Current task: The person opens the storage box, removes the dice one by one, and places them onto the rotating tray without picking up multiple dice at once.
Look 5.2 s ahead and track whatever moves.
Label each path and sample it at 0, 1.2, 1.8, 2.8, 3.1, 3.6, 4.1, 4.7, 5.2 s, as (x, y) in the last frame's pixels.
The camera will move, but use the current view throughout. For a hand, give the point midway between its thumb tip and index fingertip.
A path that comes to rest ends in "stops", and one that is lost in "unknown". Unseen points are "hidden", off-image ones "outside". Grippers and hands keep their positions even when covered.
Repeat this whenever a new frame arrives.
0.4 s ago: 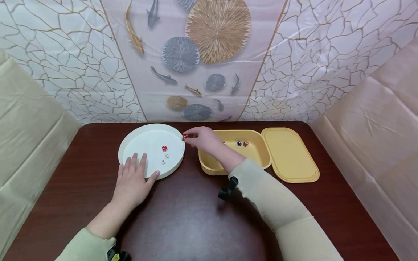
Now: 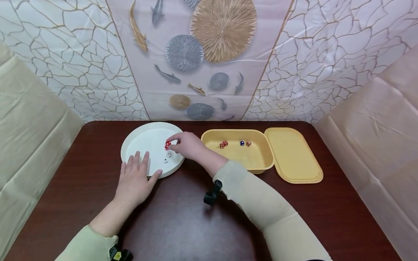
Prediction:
red die with white pips: (168, 144) (159, 162) stops
red die with white pips: (248, 144) (248, 144) (248, 144) (248, 144) (248, 144) hidden hidden hidden (240, 139)
right hand: (172, 145) (165, 155) (203, 139) (247, 143) (250, 144) (253, 146) (257, 148) (257, 147) (244, 140)

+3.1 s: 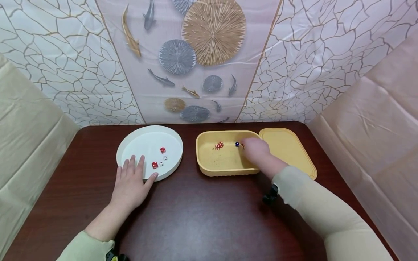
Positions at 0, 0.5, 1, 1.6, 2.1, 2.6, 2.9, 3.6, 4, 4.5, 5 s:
red die with white pips: (243, 145) hidden hidden hidden (234, 140) (196, 139) (175, 143) (158, 154) stops
right hand: (245, 145) (248, 147) (252, 149) (251, 147) (239, 141) (200, 139) (179, 143) (165, 154) (163, 153) (169, 145) (211, 136)

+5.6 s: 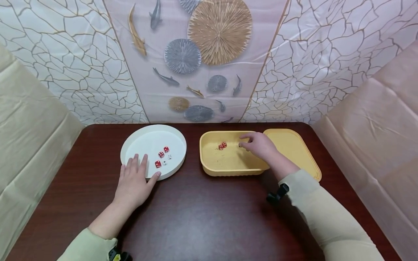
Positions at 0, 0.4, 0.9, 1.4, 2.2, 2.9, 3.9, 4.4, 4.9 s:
blue die: (241, 144) (241, 144) (240, 145) (240, 147) (239, 145) (218, 138) (176, 137) (175, 150) (175, 154)
right hand: (243, 141) (244, 143) (245, 145) (244, 146) (242, 145) (221, 138) (180, 140) (180, 150) (183, 152)

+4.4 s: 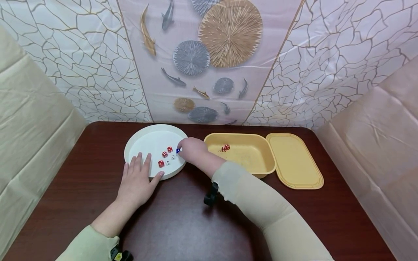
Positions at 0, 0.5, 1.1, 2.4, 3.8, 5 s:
red die with white pips: (223, 149) (223, 149) (223, 149) (223, 149) (224, 148) (193, 133)
right hand: (184, 151) (186, 153) (184, 151) (230, 145) (226, 148) (198, 133)

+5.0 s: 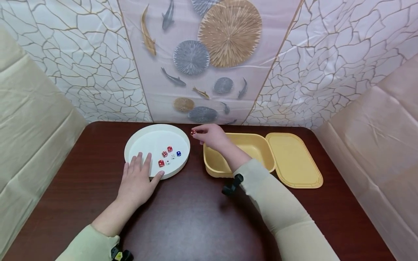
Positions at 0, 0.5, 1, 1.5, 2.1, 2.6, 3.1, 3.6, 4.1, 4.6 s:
red die with white pips: (193, 133) (180, 137) (181, 147) stops
right hand: (197, 133) (184, 138) (186, 147) (186, 147) (191, 138) (220, 138) (232, 144) (232, 147) stops

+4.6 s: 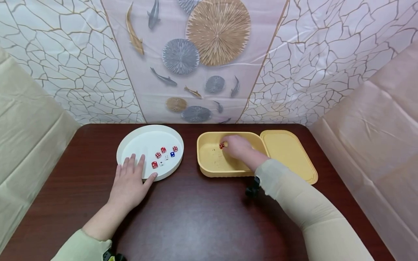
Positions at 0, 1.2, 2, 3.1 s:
red die with white pips: (221, 146) (223, 144) (201, 128) hidden
right hand: (225, 146) (227, 144) (205, 129) unknown

